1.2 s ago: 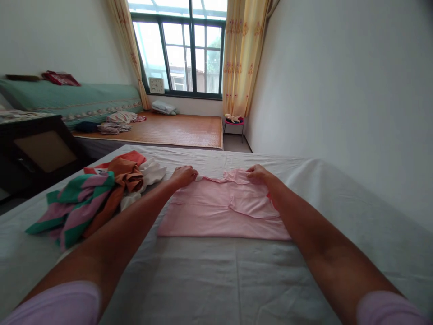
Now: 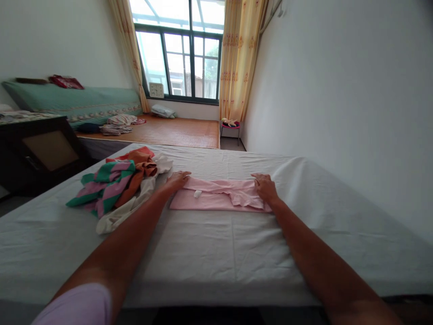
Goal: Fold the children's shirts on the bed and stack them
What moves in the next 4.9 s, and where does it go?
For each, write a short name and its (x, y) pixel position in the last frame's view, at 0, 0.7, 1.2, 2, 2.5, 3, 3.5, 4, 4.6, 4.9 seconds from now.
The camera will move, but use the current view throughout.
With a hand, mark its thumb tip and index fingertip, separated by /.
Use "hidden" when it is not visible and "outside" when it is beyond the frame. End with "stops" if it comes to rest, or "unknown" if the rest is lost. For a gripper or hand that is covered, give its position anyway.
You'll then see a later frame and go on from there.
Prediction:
light pink shirt: (221, 195) (223, 194) (226, 193) (225, 193) (221, 195) (235, 195) (253, 192) (256, 193) (248, 193) (249, 193)
right hand: (254, 181)/(250, 178) (254, 181)/(255, 181) (258, 176)/(254, 174) (260, 188)/(263, 185) (218, 188)/(215, 180) (197, 184)/(197, 178) (265, 182)/(265, 179) (222, 191)/(224, 183) (241, 191)/(240, 181) (249, 210)/(242, 194)

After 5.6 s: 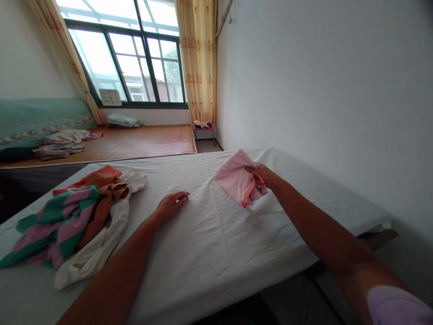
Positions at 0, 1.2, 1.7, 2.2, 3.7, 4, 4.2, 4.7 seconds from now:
light pink shirt: (239, 178) (285, 178) stops
green and pink striped shirt: (54, 224) (54, 224) (42, 222) hidden (200, 206) (203, 195) (202, 183) (204, 181)
left hand: (187, 198)/(190, 195) (160, 193)/(166, 190) (41, 209)/(36, 209) unknown
right hand: (245, 167)/(243, 168) (220, 198)/(215, 194) (218, 198)/(212, 197) (239, 175)/(237, 174) (227, 201)/(221, 190) (239, 171)/(236, 170) (257, 155)/(254, 151) (241, 155)/(239, 149)

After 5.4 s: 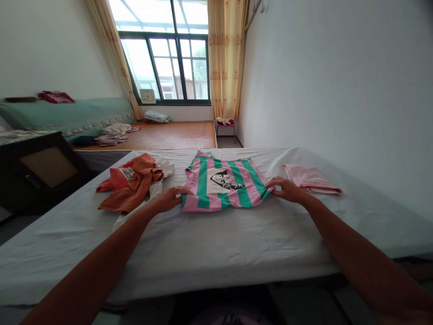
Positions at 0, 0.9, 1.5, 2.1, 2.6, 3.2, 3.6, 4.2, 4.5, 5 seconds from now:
left hand: (188, 198)/(194, 197) (191, 177)/(190, 176) (190, 193)/(194, 189) (196, 185)/(200, 181) (203, 194)/(205, 187) unknown
right hand: (272, 191)/(266, 189) (262, 171)/(261, 174) (268, 191)/(268, 193) (260, 182)/(259, 184) (263, 187)/(261, 186) (259, 176)/(256, 175) (233, 180)/(230, 175) (254, 176)/(254, 171) (221, 196)/(216, 186) (245, 181)/(244, 175)

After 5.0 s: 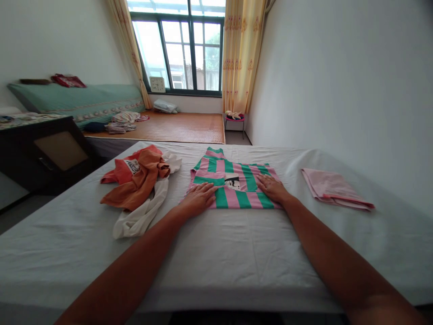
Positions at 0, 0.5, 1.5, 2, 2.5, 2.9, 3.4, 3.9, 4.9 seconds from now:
green and pink striped shirt: (235, 183) (234, 184) (233, 183) (230, 183) (227, 188) (237, 189) stops
left hand: (215, 198)/(219, 188) (215, 199)/(219, 189) (213, 200)/(218, 190) (212, 199)/(217, 189) (197, 177)/(195, 167) (195, 181)/(203, 170) (207, 185)/(209, 179) (205, 190)/(209, 185) (206, 193)/(207, 181)
right hand: (258, 183)/(256, 177) (243, 191)/(237, 183) (235, 170)/(235, 165) (220, 159)/(223, 158) (225, 173)/(224, 174) (258, 169)/(253, 164) (283, 173)/(278, 171) (284, 180)/(277, 178) (271, 181)/(264, 180)

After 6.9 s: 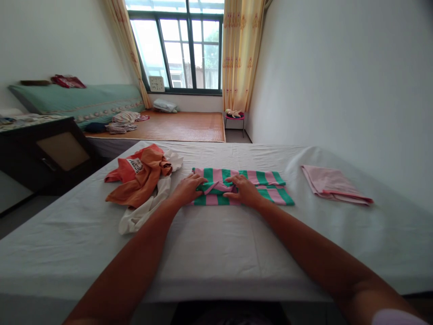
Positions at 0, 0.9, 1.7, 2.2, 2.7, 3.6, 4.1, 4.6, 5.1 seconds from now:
green and pink striped shirt: (239, 187) (239, 186) (239, 187) (220, 187) (210, 188) (212, 186) (240, 176) (325, 132) (337, 178)
left hand: (201, 192)/(209, 183) (205, 181)/(203, 174) (202, 180)/(201, 174) (190, 172)/(195, 175) (194, 174)/(192, 170) (199, 184)/(200, 180) stops
right hand: (226, 193)/(225, 182) (226, 193)/(222, 183) (271, 179)/(280, 180) (238, 167)/(241, 169) (215, 159)/(213, 163) (222, 180)/(225, 180) (249, 162)/(250, 160) (337, 134)/(341, 130) (342, 181)/(351, 176)

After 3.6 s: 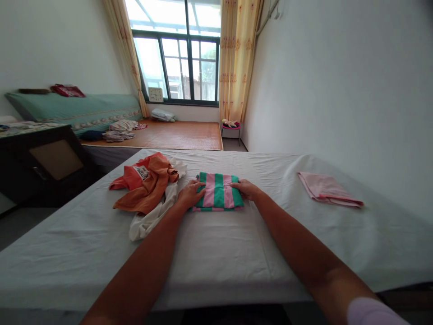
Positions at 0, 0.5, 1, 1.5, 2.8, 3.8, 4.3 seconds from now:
green and pink striped shirt: (218, 191) (247, 180) (318, 141) (331, 182) stops
rust-brown shirt: (149, 188) (149, 188) (149, 188) (149, 188) (197, 164) (224, 170) (231, 178)
left hand: (205, 190)/(205, 186) (203, 186)/(204, 184) (203, 187)/(204, 185) (203, 188)/(204, 186) (191, 167)/(193, 160) (201, 174)/(203, 176) (219, 190)/(218, 179)
right hand: (227, 185)/(230, 186) (254, 168)/(254, 166) (328, 144)/(331, 140) (336, 185)/(343, 180) (238, 196)/(234, 188) (286, 168)/(288, 164) (258, 188)/(255, 183)

